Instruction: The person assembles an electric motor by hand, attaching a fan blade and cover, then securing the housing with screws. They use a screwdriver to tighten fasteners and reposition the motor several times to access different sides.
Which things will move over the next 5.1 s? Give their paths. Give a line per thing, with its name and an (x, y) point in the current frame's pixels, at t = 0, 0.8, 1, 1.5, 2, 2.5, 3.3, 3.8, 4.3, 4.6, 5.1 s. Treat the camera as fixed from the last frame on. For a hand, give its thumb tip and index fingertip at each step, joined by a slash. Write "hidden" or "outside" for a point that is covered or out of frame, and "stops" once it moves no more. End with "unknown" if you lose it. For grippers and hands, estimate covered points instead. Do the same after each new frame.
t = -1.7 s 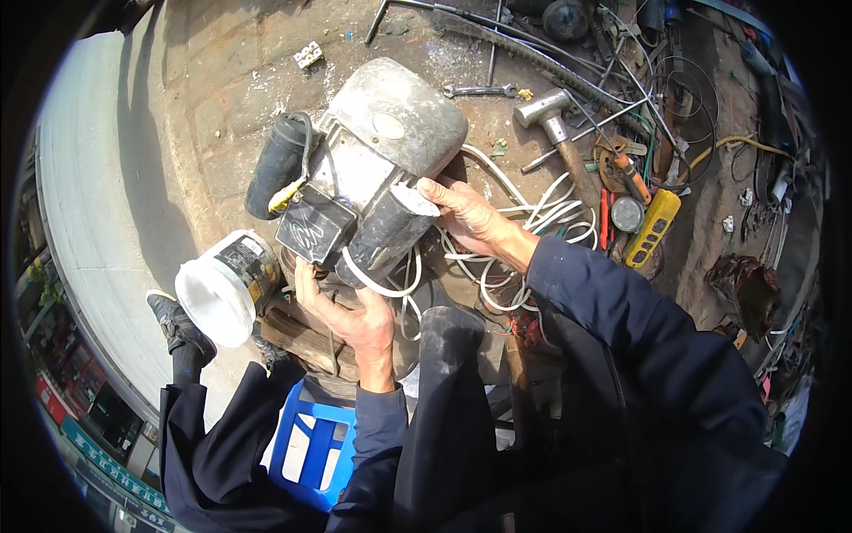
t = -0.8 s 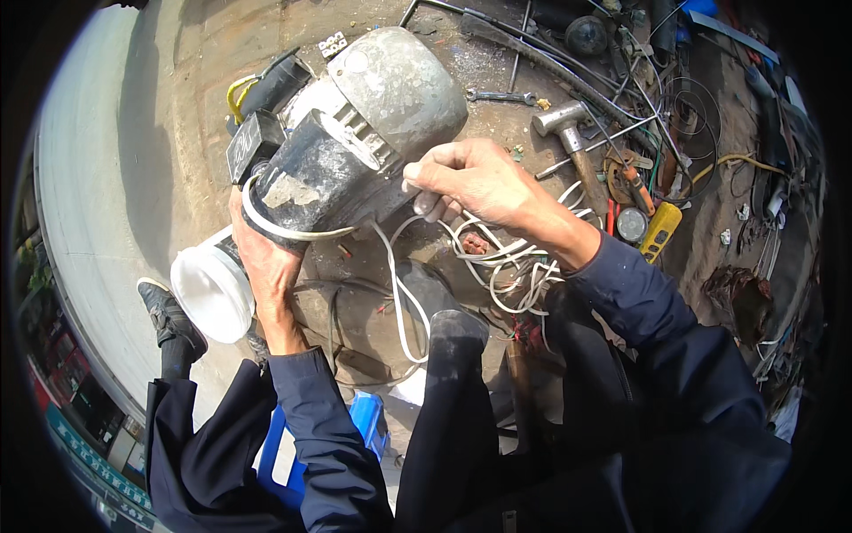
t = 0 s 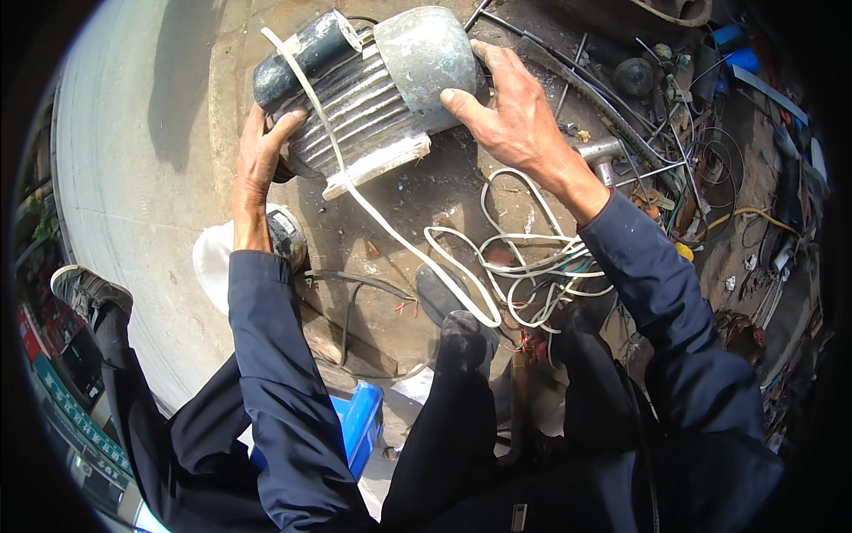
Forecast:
grey electric motor: (366, 100) (355, 100) (349, 98) (344, 96) (347, 91) (345, 87) (360, 96) (363, 92) (359, 100) stops
steel hammer with wooden handle: (602, 160) (602, 160) (602, 160) hidden hidden hidden (595, 167) (607, 163) (602, 167) (599, 164) (602, 143)
left hand: (299, 110)/(284, 87) (310, 140)/(274, 122) (415, 129)/(398, 97) (405, 117)/(388, 81) (408, 120)/(391, 84) (403, 110)/(387, 86) (396, 89)/(380, 81) (393, 95)/(376, 83) (474, 180)/(486, 151) (417, 253)/(435, 219) (489, 251)/(499, 241)
right hand: (445, 96)/(473, 47) (406, 103)/(448, 4) (416, 117)/(454, 17) (411, 95)/(414, 17) (411, 95)/(409, 18) (412, 98)/(416, 17) (583, 140)/(586, 136) (595, 177)/(601, 173) (599, 203)/(604, 191) (599, 194)/(609, 164) (586, 187)/(586, 167)

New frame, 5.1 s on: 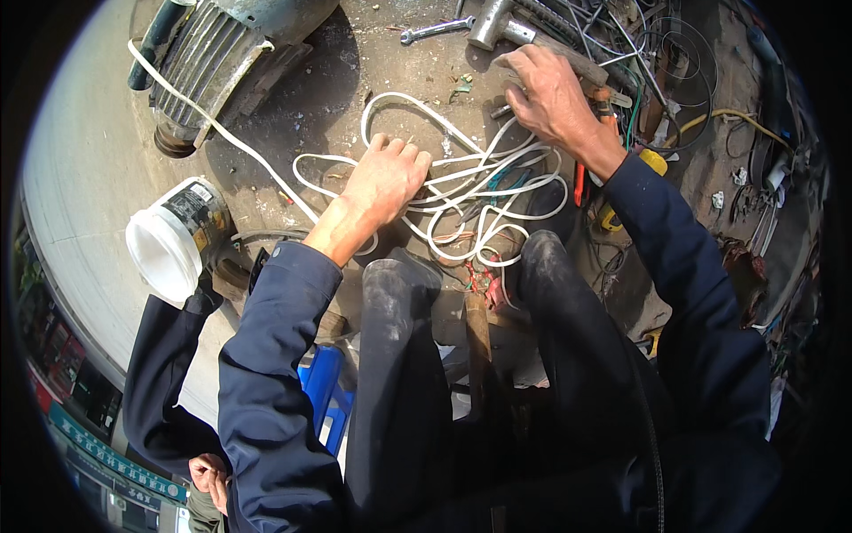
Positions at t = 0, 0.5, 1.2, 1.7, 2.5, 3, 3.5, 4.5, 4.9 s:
white power cable: (446, 189) (431, 246) (420, 270) (434, 249) stops
steel hammer with wooden handle: (519, 35) (519, 35) (519, 35) (507, 26) (513, 109) (513, 109) (513, 109) (513, 109) (547, 109)
small steel wrench: (437, 29) (437, 29) (437, 29) (437, 29) (422, 33) (450, 67) (479, 107) stops
small copper-coloured terminal block: (418, 181) (418, 181) (421, 183) (423, 184) (427, 174) hidden hidden (429, 173) (417, 159)
left hand: (407, 178)/(418, 165) (389, 266)/(395, 256) (442, 202)/(439, 183) (422, 191)/(412, 180) (427, 186)/(414, 172) (438, 187)/(424, 171) (442, 195)/(431, 173) (427, 184)/(418, 170) (418, 168)/(404, 153)
right hand: (510, 87)/(506, 63) (476, 231)/(475, 224) (454, 266)/(449, 258) (522, 46)/(524, 24) (460, 45)/(452, 34) (449, 91)/(442, 82) (386, 128)/(354, 116) (508, 161)/(492, 129) (556, 132)/(561, 101)

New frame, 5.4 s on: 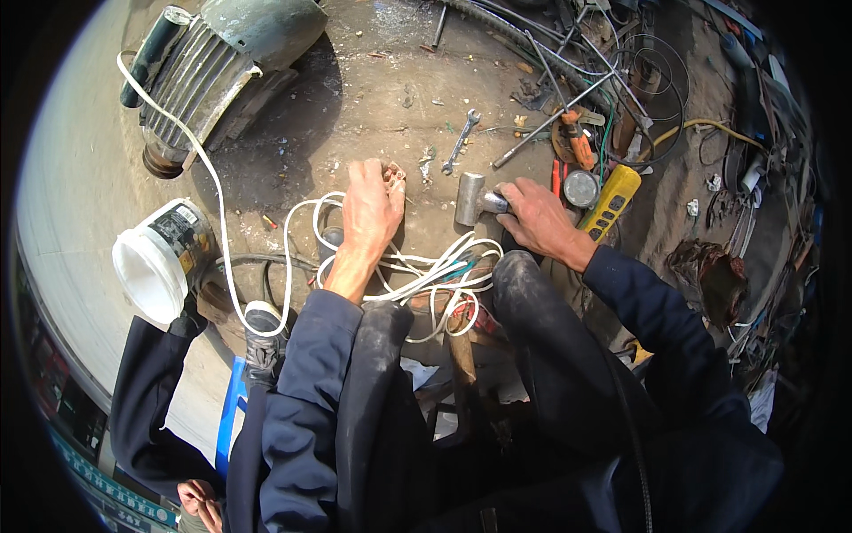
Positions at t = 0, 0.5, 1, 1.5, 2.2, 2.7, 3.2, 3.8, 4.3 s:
steel hammer with wooden handle: (493, 203) (501, 204) (508, 206) stops
small screw: hidden hidden hidden hidden hidden (470, 150) (403, 195) (397, 197) (391, 190)
left hand: (401, 183)/(383, 171) (394, 188)/(376, 171) (390, 210)/(376, 191) (200, 186)/(201, 186) (216, 153)/(213, 159) (164, 281)/(164, 276) (403, 191)/(405, 189) (392, 202)/(392, 193) (384, 205)/(383, 193)
right hand: (505, 217)/(505, 193) (428, 186)/(427, 177) (440, 182)/(437, 173) (452, 151)/(458, 154) (453, 143)/(461, 146) (471, 149)/(471, 144) (409, 197)/(406, 191) (408, 200)/(409, 196) (396, 192)/(398, 187)

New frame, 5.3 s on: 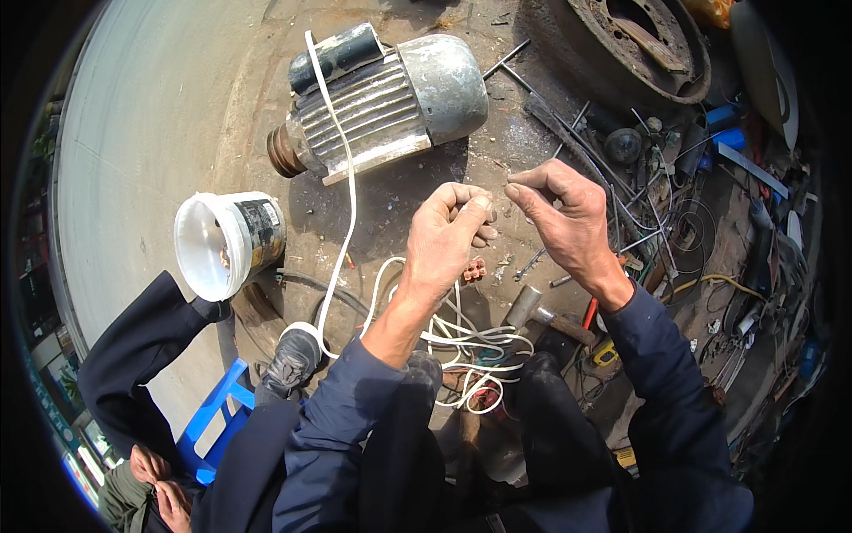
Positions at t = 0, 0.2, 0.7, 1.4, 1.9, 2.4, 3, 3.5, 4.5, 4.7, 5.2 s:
small screw: (505, 184) (464, 112) (437, 111) (438, 107) hidden hidden hidden hidden hidden hidden hidden
left hand: (483, 197)/(485, 200) (413, 121)/(395, 87) (425, 94)/(415, 57) (428, 90)/(419, 58) (427, 91)/(419, 60) (429, 92)/(419, 61) (429, 92)/(420, 62) (430, 94)/(422, 65) (426, 96)/(421, 67) (427, 97)/(421, 66) (431, 102)/(420, 66)
right hand: (513, 190)/(517, 185) (473, 121)/(478, 111) (445, 116)/(452, 111) (449, 110)/(453, 103) (450, 111)/(447, 103) (448, 113)/(442, 101) (444, 114)/(449, 104) (447, 111)/(446, 101) (443, 112)/(449, 105) (443, 113)/(449, 106) (445, 116)/(462, 104)

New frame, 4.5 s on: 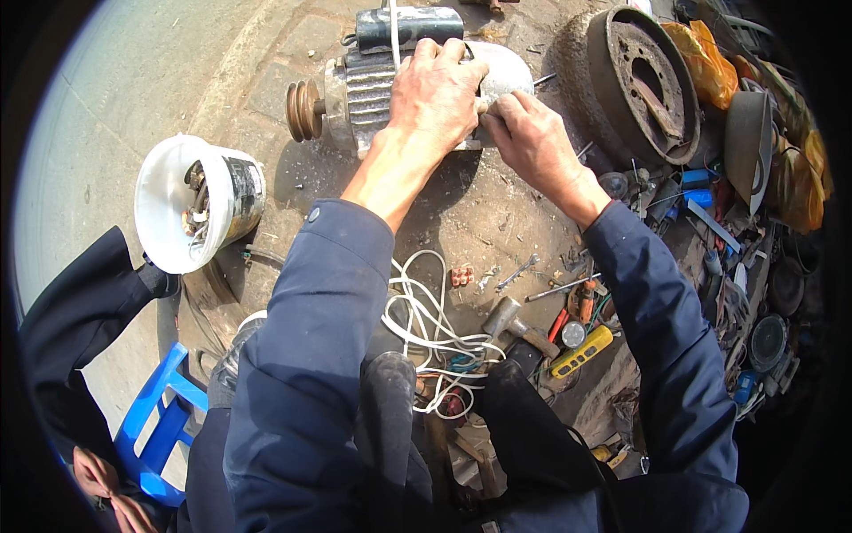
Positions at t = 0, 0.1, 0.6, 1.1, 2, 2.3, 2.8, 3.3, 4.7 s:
orange-handled screwdriver: (588, 289) (588, 289) (588, 289) (588, 289) (634, 258) (604, 215) (590, 206) (578, 213) (542, 198)
right hand: (489, 119)/(498, 115) (488, 120)/(498, 116) (487, 123)/(508, 117) (564, 179)/(571, 176) (630, 294)/(646, 264) (609, 254)/(623, 220) (599, 241)/(613, 208) (586, 249)/(590, 210) (568, 219)/(579, 191)

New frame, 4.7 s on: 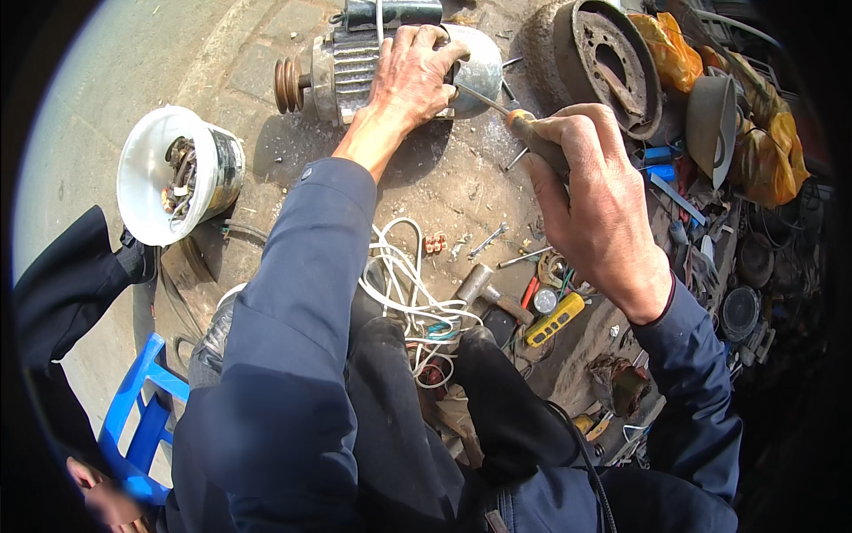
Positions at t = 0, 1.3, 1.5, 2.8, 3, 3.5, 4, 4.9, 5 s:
orange-handled screwdriver: (516, 120) (527, 132) (532, 129) (538, 124) (538, 123) (535, 121) (536, 122) (532, 127) (532, 120)
left hand: (447, 84)/(465, 52) (444, 84)/(460, 75) stops
right hand: (537, 161)/(546, 133) (540, 155)/(581, 129) (546, 153)/(587, 123) (559, 144)/(582, 126) (561, 146)/(584, 116) (560, 139)/(584, 119) (558, 144)/(578, 118) (554, 152)/(566, 125) (555, 147)/(567, 127)

